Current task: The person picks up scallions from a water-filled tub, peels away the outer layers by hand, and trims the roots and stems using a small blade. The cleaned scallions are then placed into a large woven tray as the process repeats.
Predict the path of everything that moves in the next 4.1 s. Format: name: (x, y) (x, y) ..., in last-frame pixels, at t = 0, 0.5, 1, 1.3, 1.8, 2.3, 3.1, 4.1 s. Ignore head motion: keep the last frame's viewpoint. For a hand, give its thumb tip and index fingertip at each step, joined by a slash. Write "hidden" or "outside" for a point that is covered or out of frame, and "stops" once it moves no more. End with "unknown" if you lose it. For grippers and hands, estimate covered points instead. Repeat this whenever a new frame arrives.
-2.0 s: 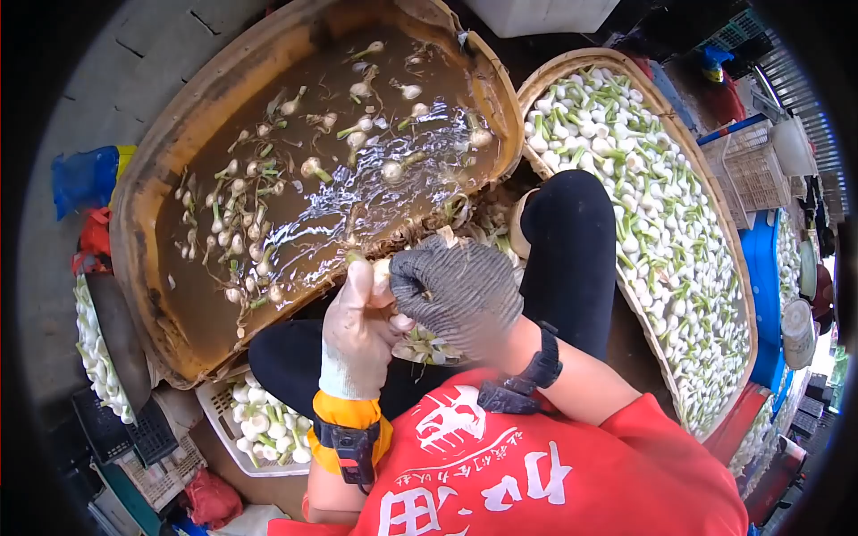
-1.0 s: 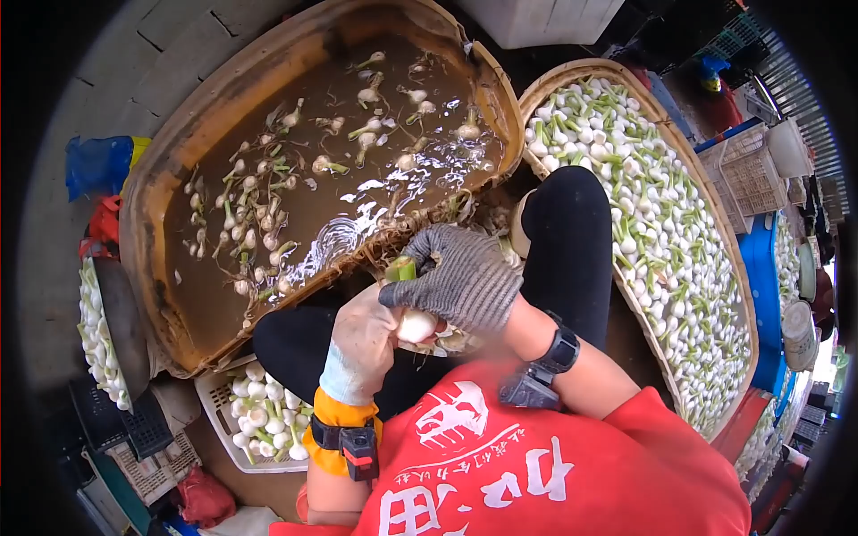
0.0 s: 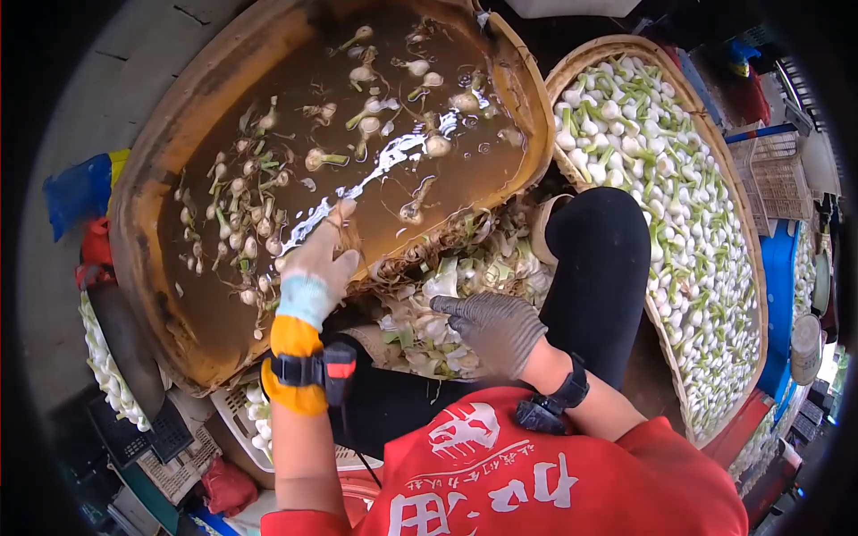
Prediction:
white scallion bulb with green stem: (413, 210) (432, 192) (414, 311) (416, 366) (406, 456) (431, 440) hidden hidden
left hand: (354, 249)/(353, 215) (425, 185)/(435, 199) (370, 307)/(400, 297) (375, 356)/(418, 357) (385, 418)/(432, 400) (436, 415)/(438, 375) (417, 337)/(419, 324) (300, 249)/(368, 253)
right hand: (459, 324)/(439, 304) (468, 298)/(459, 285) (449, 321)/(439, 291) (436, 358)/(442, 340) (511, 241)/(519, 232) (408, 399)/(429, 363) (520, 261)/(530, 246) (419, 314)/(424, 296)

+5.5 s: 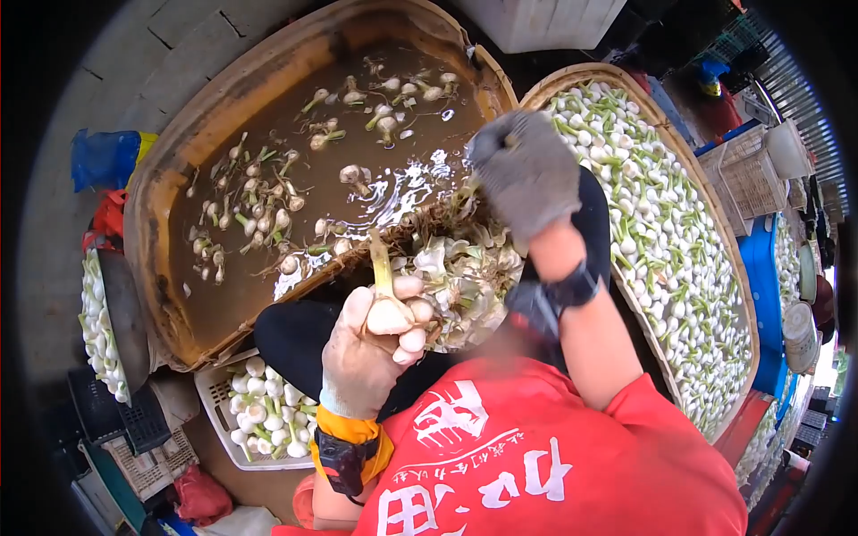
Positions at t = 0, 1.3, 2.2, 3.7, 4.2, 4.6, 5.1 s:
white scallion bulb with green stem: (387, 307) (357, 291) (535, 115) hidden hidden hidden hidden
white scallion bulb with green stem: hidden hidden hidden (386, 238) (388, 273) (389, 308) (422, 313)
left hand: (359, 285)/(412, 286) (365, 287)/(385, 283) (368, 267)/(369, 248) (359, 231)/(389, 234) (362, 262)/(400, 257) (379, 294)/(406, 268) (402, 285)/(424, 276)
right hand: (476, 147)/(483, 151) (428, 242)/(445, 236) (535, 153)/(555, 138) (418, 260)/(407, 238) (408, 287)/(413, 273) (464, 165)/(480, 163) (403, 276)/(413, 255)

